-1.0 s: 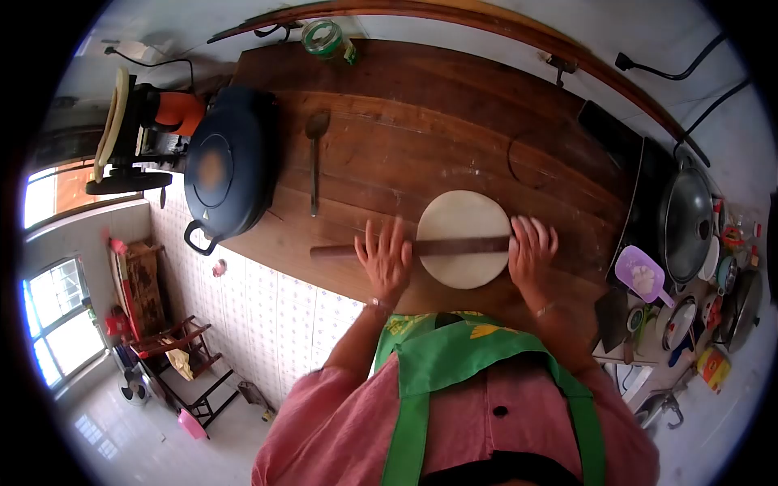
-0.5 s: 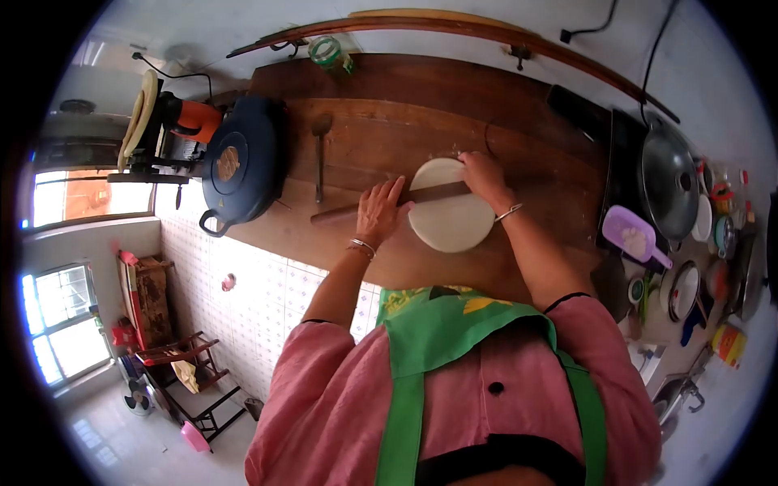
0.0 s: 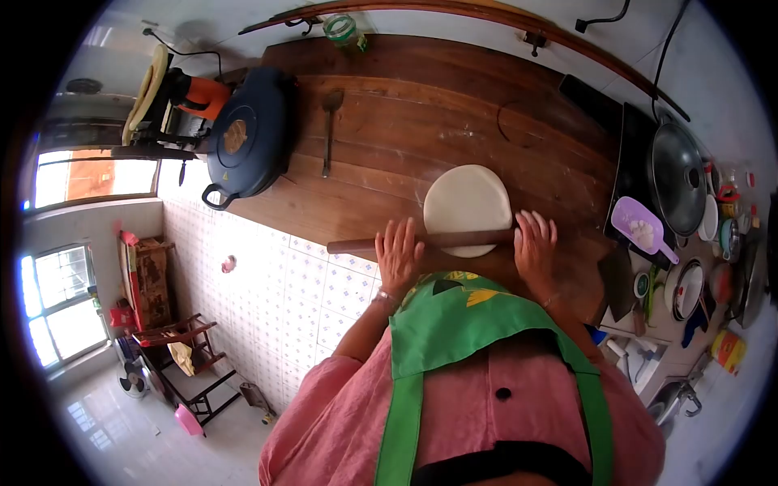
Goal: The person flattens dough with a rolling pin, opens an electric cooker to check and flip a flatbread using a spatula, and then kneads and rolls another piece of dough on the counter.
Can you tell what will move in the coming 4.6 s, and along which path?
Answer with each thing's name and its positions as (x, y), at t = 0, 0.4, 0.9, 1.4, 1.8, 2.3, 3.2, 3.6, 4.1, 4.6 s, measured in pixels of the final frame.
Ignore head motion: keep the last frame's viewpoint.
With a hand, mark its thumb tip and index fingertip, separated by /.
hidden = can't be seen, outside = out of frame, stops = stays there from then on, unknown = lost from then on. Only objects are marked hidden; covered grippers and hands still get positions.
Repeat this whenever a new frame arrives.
wooden rolling pin: (438, 241) (434, 214) (432, 164) (426, 153) (440, 175) (445, 251) (439, 168) (437, 189) (437, 201) (444, 172)
round flat dough: (467, 210) (467, 210) (467, 210) (467, 210) (459, 190) (469, 211) (469, 211) (469, 211) (469, 211) (464, 200)
left hand: (420, 240)/(410, 217) (410, 207)/(401, 185) (395, 131)/(385, 114) (400, 127)/(386, 111) (416, 184)/(408, 167) (423, 255)/(417, 234) (401, 134)/(388, 118) (411, 181)/(400, 161) (414, 213)/(406, 190) (420, 173)/(412, 152)
right hand: (517, 227)/(521, 213) (514, 191)/(516, 176) (499, 116)/(499, 107) (494, 108)/(495, 101) (472, 148)/(478, 138) (526, 241)/(531, 228) (517, 128)/(518, 118) (516, 178)/(518, 163) (511, 201)/(516, 182) (466, 148)/(469, 136)

